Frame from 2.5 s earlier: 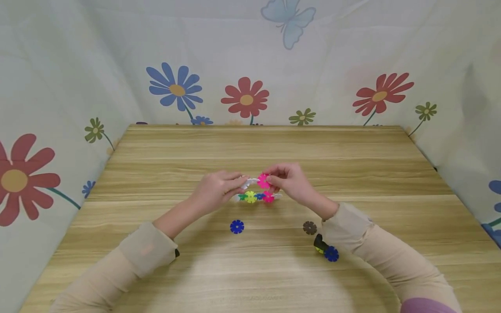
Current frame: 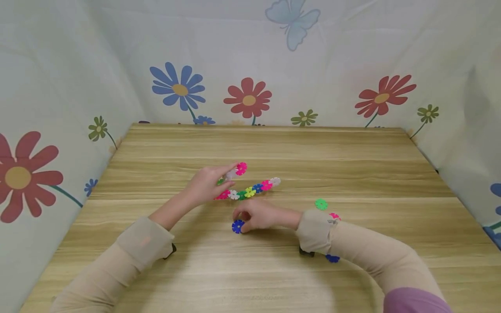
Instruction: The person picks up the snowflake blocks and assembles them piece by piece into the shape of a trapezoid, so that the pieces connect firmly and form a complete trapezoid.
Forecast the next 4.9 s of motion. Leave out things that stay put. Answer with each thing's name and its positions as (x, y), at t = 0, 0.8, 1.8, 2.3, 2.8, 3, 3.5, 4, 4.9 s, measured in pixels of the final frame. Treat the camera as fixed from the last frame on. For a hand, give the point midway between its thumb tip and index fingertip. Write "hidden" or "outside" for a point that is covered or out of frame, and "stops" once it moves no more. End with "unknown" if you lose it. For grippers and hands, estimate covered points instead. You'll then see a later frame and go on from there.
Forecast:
multicolored snowflake block chain: (239, 193) (239, 194) (241, 197) (241, 199) (242, 203) (242, 208) (240, 216) (241, 208) (240, 207)
pink snowflake block: (241, 168) (243, 169) (250, 178) (252, 181) (251, 184) (252, 187) (253, 190) (247, 181) (235, 175)
dark blue snowflake block: (238, 226) (242, 224) (267, 177) (265, 179) (264, 181) (263, 184) (261, 186) (254, 174) (239, 168)
left hand: (234, 173) (235, 174) (241, 179) (243, 181) (251, 185) (252, 188) (254, 193) (247, 181) (234, 174)
right hand: (233, 223) (237, 223) (261, 175) (260, 178) (259, 181) (259, 184) (257, 185) (276, 174) (311, 196)

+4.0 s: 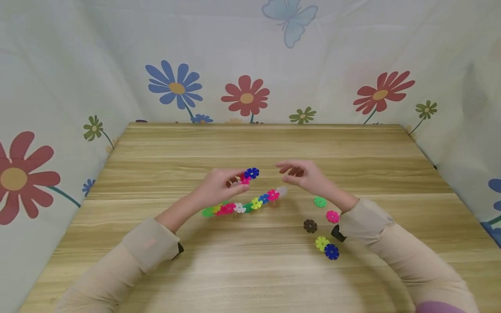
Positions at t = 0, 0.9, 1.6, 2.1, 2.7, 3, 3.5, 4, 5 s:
multicolored snowflake block chain: (239, 207) (238, 206) (239, 205) (240, 206) (243, 205) (245, 204) (250, 205) (254, 203) (255, 201)
pink snowflake block: (245, 180) (233, 174) (234, 175) (237, 175) (249, 177) (251, 180) (258, 185) (262, 186) (261, 190)
dark blue snowflake block: (252, 173) (236, 167) (238, 167) (241, 168) (255, 172) (259, 175) (268, 180) (270, 182) (269, 187)
light green snowflake block: (319, 202) (319, 202) (321, 201) (316, 201) (303, 179) (295, 177) (285, 177) (285, 178) (279, 186)
left hand: (245, 180) (232, 173) (233, 172) (236, 173) (247, 177) (252, 178) (261, 184) stops
right hand: (274, 173) (309, 194) (314, 201) (310, 198) (298, 177) (291, 174) (280, 172) (279, 175) (272, 181)

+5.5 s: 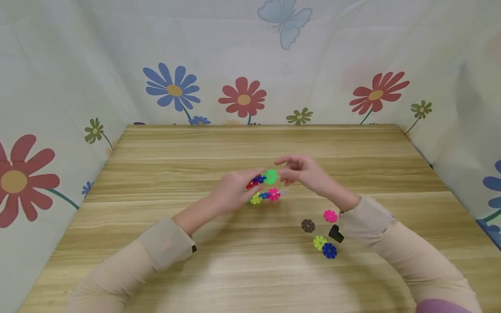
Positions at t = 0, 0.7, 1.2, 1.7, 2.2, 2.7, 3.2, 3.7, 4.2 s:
multicolored snowflake block chain: (255, 197) (243, 200) (242, 200) (241, 200) (242, 200) (245, 200) (252, 201) (253, 201) (255, 204)
pink snowflake block: (250, 184) (237, 175) (237, 175) (237, 175) (238, 176) (245, 182) (251, 185) (252, 186) hidden
dark blue snowflake block: (259, 179) (246, 171) (245, 170) (245, 171) (246, 172) (253, 178) (260, 182) stops
light green snowflake block: (270, 177) (255, 165) (254, 164) (254, 165) (255, 166) (263, 174) (271, 180) stops
brown snowflake block: (308, 225) (308, 225) (306, 224) (308, 221) (304, 208) (296, 176) (286, 174) (284, 176) (279, 180)
left hand: (261, 179) (249, 168) (247, 169) (248, 169) (248, 170) (256, 176) (263, 181) (263, 181) (269, 185)
right hand: (272, 169) (299, 208) (300, 221) (301, 220) (298, 206) (291, 175) (281, 173) (278, 176) (274, 180)

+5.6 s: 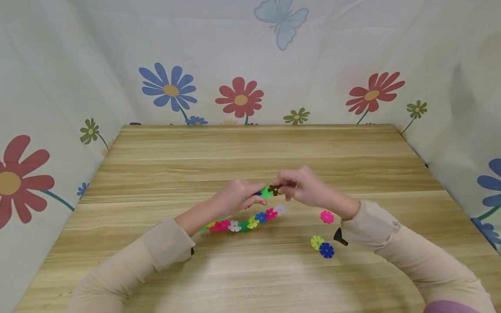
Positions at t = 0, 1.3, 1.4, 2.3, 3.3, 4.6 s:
multicolored snowflake block chain: (238, 223) (231, 201) (231, 201) (232, 209) (247, 214) (255, 217)
pink snowflake block: hidden (219, 177) (218, 177) (219, 185) (235, 191) (242, 194)
dark blue snowflake block: (258, 193) (219, 169) (217, 169) (219, 177) (234, 182) (240, 185)
light green snowflake block: (266, 192) (217, 156) (216, 156) (219, 164) (233, 169) (238, 173)
brown snowflake block: (275, 189) (216, 148) (215, 148) (217, 157) (231, 163) (235, 166)
pink snowflake block: (327, 217) (326, 216) (326, 216) (298, 193) (247, 170) (243, 171)
left hand: (262, 198) (217, 151) (215, 151) (217, 156) (233, 161) (235, 164)
right hand: (270, 188) (317, 212) (318, 214) (294, 192) (244, 167) (241, 173)

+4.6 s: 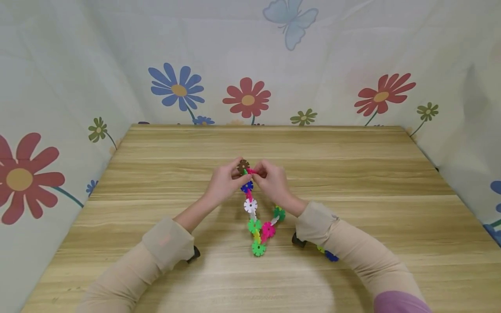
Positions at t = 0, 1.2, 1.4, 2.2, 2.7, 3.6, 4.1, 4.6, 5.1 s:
multicolored snowflake block chain: (261, 218) (257, 219) (258, 218) (256, 217) (257, 217) (266, 218) (268, 220) (270, 220) (276, 216)
pink snowflake block: (249, 195) (244, 195) (245, 195) (243, 194) (244, 195) (250, 199) (253, 200) (255, 201) (260, 199)
dark blue snowflake block: (331, 256) (331, 256) (331, 256) (334, 251) (330, 244) (291, 201) (269, 182) (266, 181) (264, 180)
right hand: (248, 173) (281, 200) (297, 211) (324, 248) (325, 244) (287, 201) (265, 181) (262, 179) (261, 179)

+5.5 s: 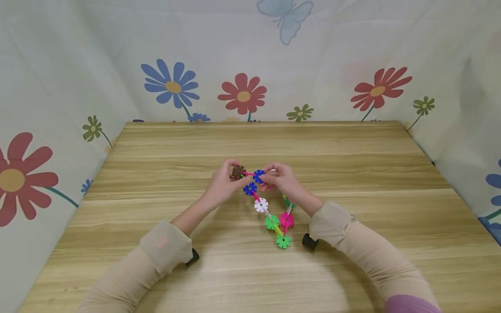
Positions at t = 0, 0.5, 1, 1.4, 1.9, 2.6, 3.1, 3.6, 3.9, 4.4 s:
multicolored snowflake block chain: (272, 213) (272, 219) (273, 223) (274, 217) (252, 215) (250, 214) (256, 215) (265, 215) stops
pink snowflake block: (256, 197) (254, 203) (256, 208) (254, 207) (233, 203) (231, 202) (236, 204) (247, 203) stops
dark blue snowflake block: (250, 189) (248, 195) (249, 200) (247, 200) (226, 195) (224, 194) (229, 196) (240, 195) stops
light green snowflake block: (244, 184) (244, 188) (245, 193) (241, 193) (221, 188) (218, 188) (224, 188) (234, 189) stops
pink snowflake block: (249, 175) (249, 181) (245, 181) (243, 181) hidden hidden hidden (238, 179) (240, 180) (241, 183)
dark blue snowflake block: (259, 177) (257, 180) (256, 183) (252, 184) (233, 180) (230, 180) (235, 180) (246, 180) stops
yellow snowflake block: hidden hidden hidden hidden (293, 194) (294, 194) (295, 193) (277, 178) (266, 179) (261, 180)
left hand: (242, 171) (246, 175) (248, 180) (245, 180) (227, 174) (224, 174) (229, 175) (238, 174) stops
right hand: (256, 175) (254, 179) (253, 181) (262, 177) (284, 183) (288, 193) (290, 191) (273, 176) (263, 177) (259, 181)

